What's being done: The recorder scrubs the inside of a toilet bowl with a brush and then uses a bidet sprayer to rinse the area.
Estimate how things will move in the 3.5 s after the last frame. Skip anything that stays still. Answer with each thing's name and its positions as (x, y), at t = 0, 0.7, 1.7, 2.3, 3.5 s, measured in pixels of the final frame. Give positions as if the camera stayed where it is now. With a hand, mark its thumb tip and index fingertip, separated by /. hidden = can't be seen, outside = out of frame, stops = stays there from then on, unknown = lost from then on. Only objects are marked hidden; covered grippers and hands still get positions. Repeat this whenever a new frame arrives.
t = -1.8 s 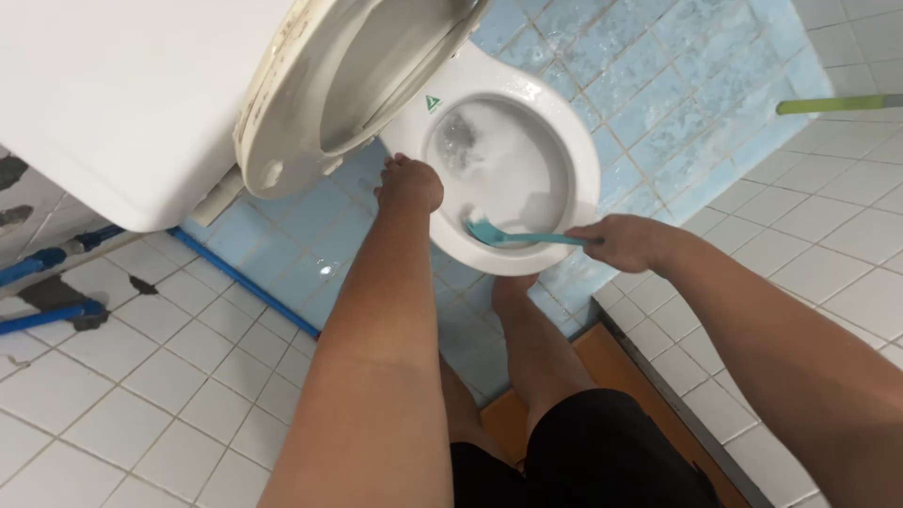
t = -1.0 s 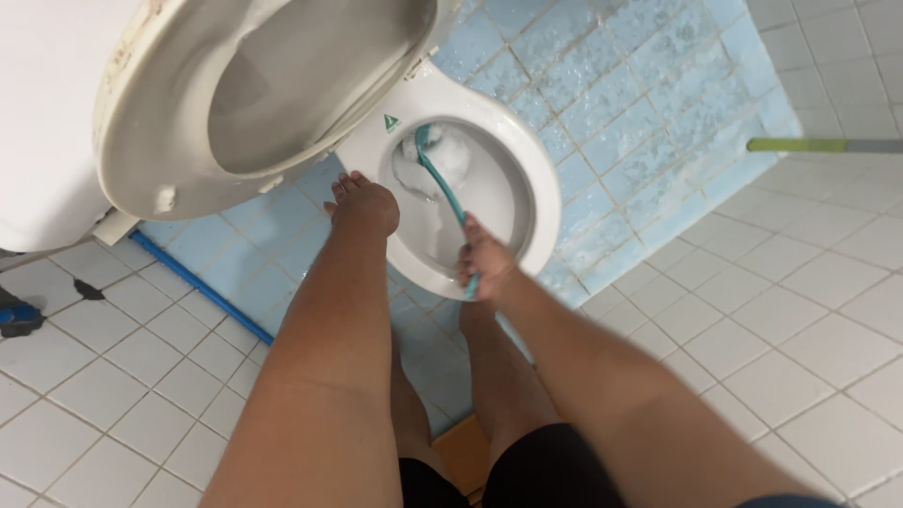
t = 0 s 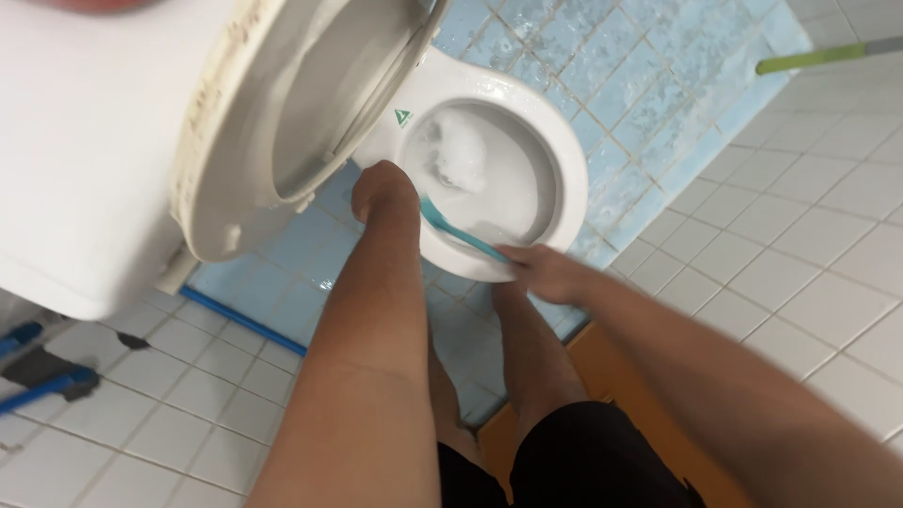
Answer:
teal toilet brush: (483, 246) (463, 240) (479, 222) (489, 224) (476, 199)
left hand: (399, 193)/(394, 192) (399, 192)/(394, 195) (414, 216)/(408, 218) stops
right hand: (513, 266)/(495, 245) (483, 264)/(472, 241) (497, 246)/(488, 218) (499, 250)/(499, 225) (485, 202)/(483, 194)

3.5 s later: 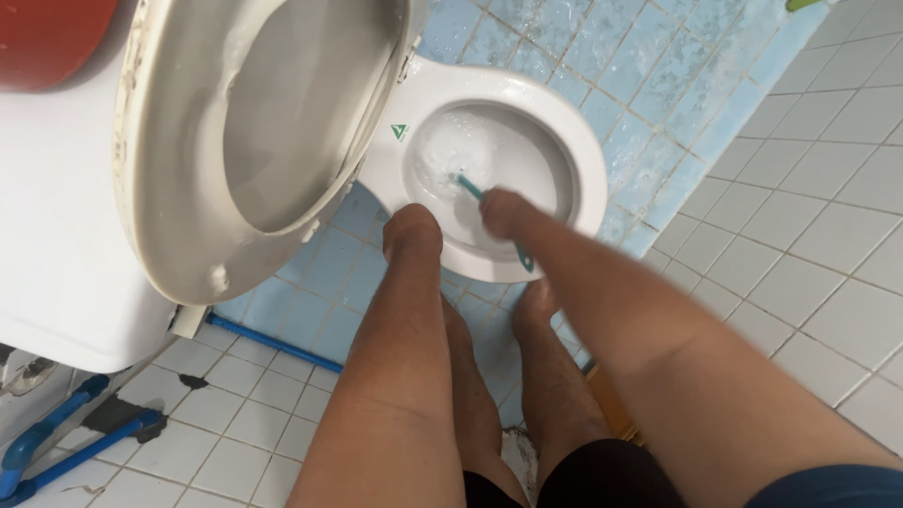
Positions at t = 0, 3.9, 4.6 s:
teal toilet brush: (487, 202) (552, 251) (551, 243)
right hand: (496, 204)/(494, 196) (590, 255)/(559, 246) (567, 260)/(567, 247)

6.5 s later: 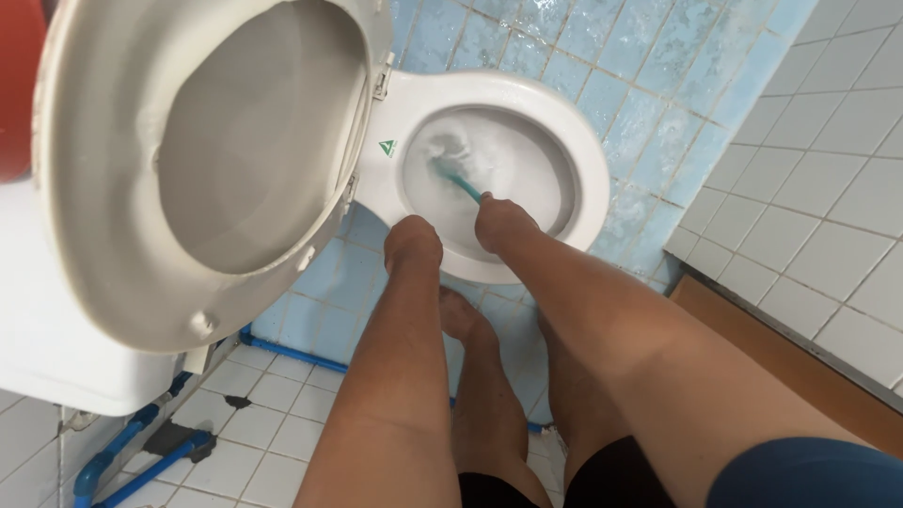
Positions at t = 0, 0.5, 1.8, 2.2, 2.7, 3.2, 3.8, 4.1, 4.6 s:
teal toilet brush: (478, 196) (471, 212) (479, 232) (469, 204) (493, 247) (476, 197) (542, 246) (477, 214) (489, 228)
right hand: (491, 219)/(490, 199) (480, 221)/(472, 227) (490, 245)/(486, 228) (459, 220)/(460, 220) (496, 252)/(487, 237) (480, 217)/(482, 198) (565, 270)/(559, 269) (485, 227)/(480, 209) (509, 237)/(494, 220)

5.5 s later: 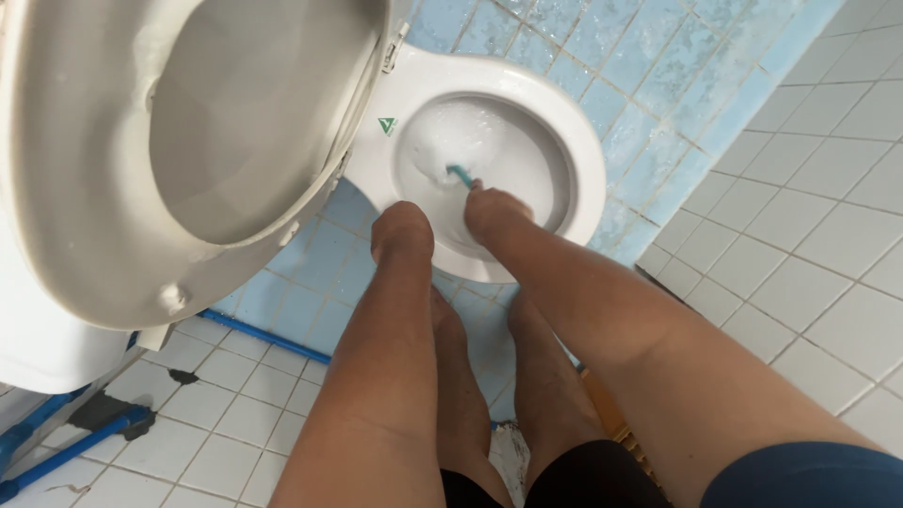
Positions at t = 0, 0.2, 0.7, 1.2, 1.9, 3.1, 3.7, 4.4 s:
teal toilet brush: (473, 185) (460, 211) (472, 149) (479, 148) (469, 141) (468, 217) (486, 152) (578, 126)
right hand: (485, 213)/(481, 181) (461, 225)/(468, 223) (481, 164)/(469, 170) (490, 169)/(473, 162) (471, 138)/(459, 139) (476, 233)/(476, 232) (495, 194)/(484, 178) (581, 146)/(588, 139)

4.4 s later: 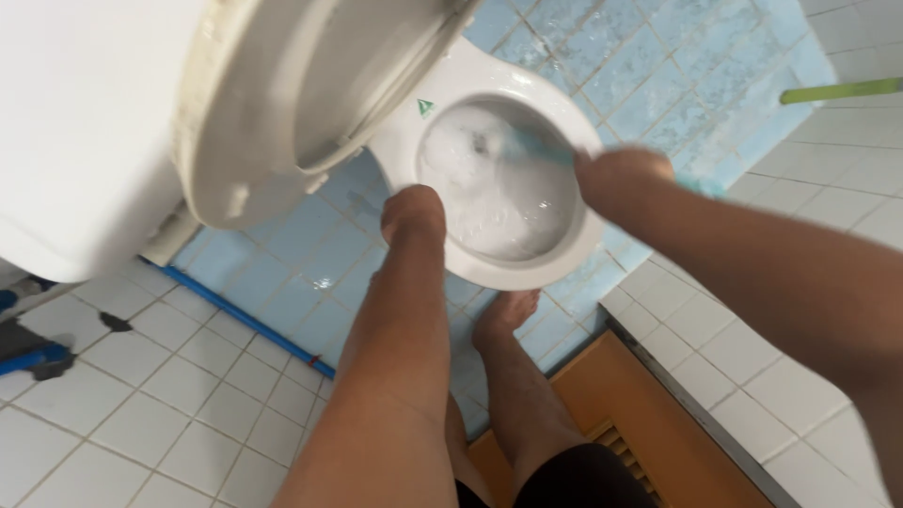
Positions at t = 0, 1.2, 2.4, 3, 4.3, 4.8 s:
teal toilet brush: (581, 159) (587, 260) (599, 264) (467, 216) (540, 221) (553, 287)
left hand: (401, 239)/(398, 237) (399, 287)/(396, 286) (422, 212)/(409, 184) (402, 234)/(404, 188) (394, 253)/(405, 191) (398, 264)/(410, 197)
right hand: (582, 177)/(587, 174) (613, 282)/(604, 260) (620, 300)/(591, 269) (477, 222)/(470, 213) (540, 222)/(528, 227) (562, 299)/(556, 296)

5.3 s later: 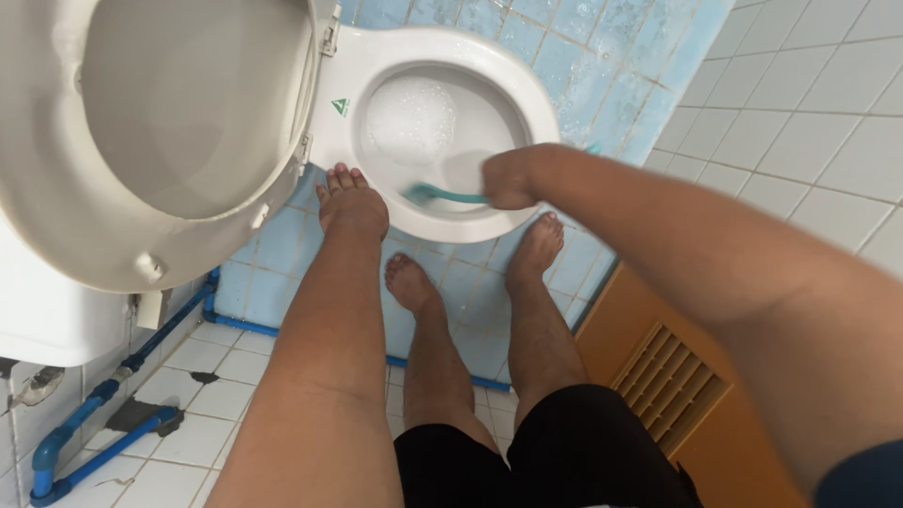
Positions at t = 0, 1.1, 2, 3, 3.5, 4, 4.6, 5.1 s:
teal toilet brush: (488, 196) (523, 57) (480, 152) (471, 156) (510, 155) (443, 164) (456, 127) (427, 167)
right hand: (510, 195)/(515, 201) (561, 98)/(546, 70) (472, 178)/(485, 177) (474, 180)/(486, 184) (502, 171)/(510, 180) (462, 181)/(464, 171) (454, 144)/(463, 147) (440, 188)/(449, 188)

